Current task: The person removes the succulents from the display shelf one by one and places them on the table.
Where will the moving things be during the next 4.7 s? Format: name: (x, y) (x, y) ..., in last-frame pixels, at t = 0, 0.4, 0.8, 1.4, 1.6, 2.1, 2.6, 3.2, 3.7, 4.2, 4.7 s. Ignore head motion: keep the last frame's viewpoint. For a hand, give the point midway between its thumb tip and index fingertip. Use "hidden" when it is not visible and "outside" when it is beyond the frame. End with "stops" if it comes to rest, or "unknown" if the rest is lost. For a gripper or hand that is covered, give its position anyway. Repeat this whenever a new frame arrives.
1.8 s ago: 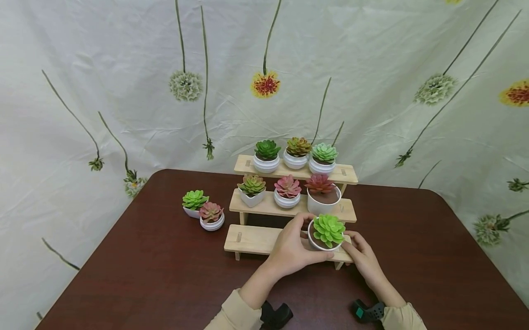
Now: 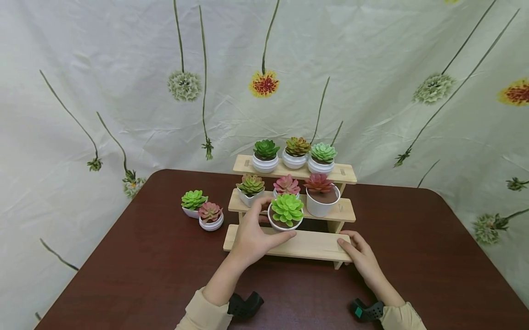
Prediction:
bright green succulent in round white pot: (286, 213) (275, 210) (259, 202) (239, 195) (233, 193) (214, 188) (195, 186) (181, 190) (180, 196) (176, 196) (165, 198)
left hand: (276, 214) (264, 211) (249, 206) (228, 198) (223, 197) (203, 191) (184, 189) (170, 193) (168, 198) (164, 199) (155, 200)

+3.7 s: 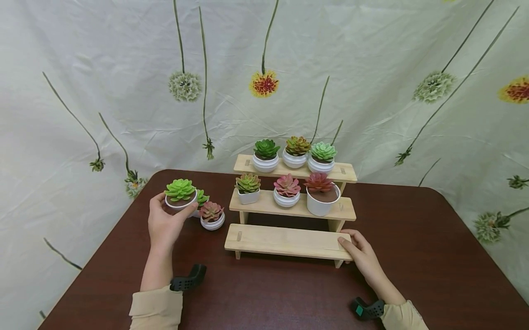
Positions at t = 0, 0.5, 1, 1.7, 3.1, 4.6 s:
bright green succulent in round white pot: (181, 195) (177, 196) (167, 198) (175, 207) (178, 212) (178, 212)
left hand: (169, 198) (165, 199) (157, 199) (163, 210) (180, 190) (239, 197)

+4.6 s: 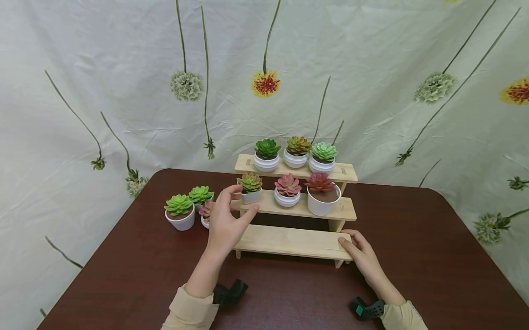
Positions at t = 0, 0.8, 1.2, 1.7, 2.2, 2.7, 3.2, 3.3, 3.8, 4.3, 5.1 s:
olive-green succulent in angular white pot: (250, 188) (250, 188) (250, 186) (250, 185) (244, 186) (214, 182) (187, 184) (185, 185) (167, 190) (151, 196) (147, 207)
left hand: (240, 196) (239, 193) (238, 190) (239, 185) (235, 183) (205, 180) (178, 183) (176, 184) (159, 189) (145, 195) (141, 204)

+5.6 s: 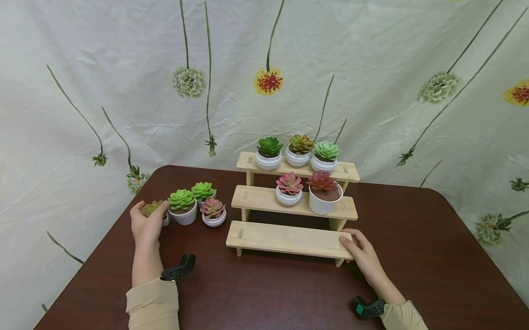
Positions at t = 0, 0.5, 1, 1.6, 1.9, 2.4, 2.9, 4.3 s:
left hand: (143, 201) (138, 193) (161, 181) (206, 179) (222, 181) (250, 187) (269, 195) (275, 192)

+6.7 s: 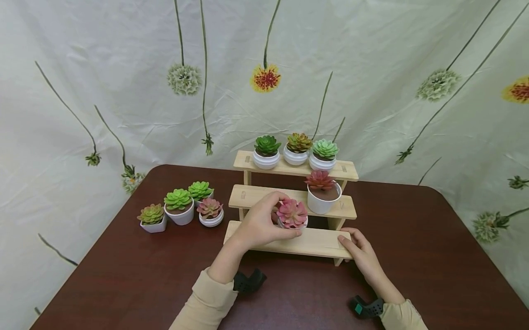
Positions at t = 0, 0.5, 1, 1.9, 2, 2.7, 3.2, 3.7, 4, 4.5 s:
pink succulent in ribbed white pot: (292, 215) (318, 240) (330, 257) (334, 273) (335, 275) (335, 281) stops
left hand: (287, 218) (312, 243) (324, 260) (327, 276) (327, 278) (327, 286) (330, 276) (324, 239) (317, 221) (311, 211)

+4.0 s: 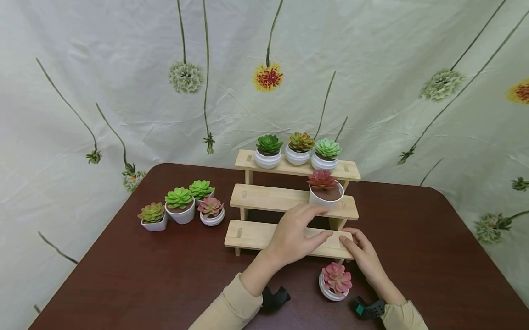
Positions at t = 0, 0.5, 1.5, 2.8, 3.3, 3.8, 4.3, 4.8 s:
dark red succulent in wide white pot: (326, 192) (326, 192) (324, 191) (320, 195) (316, 208) (311, 223) (304, 233) (301, 247)
left hand: (319, 221) (313, 211) (309, 190) (307, 193) (301, 207) (297, 223) (293, 232) (292, 247)

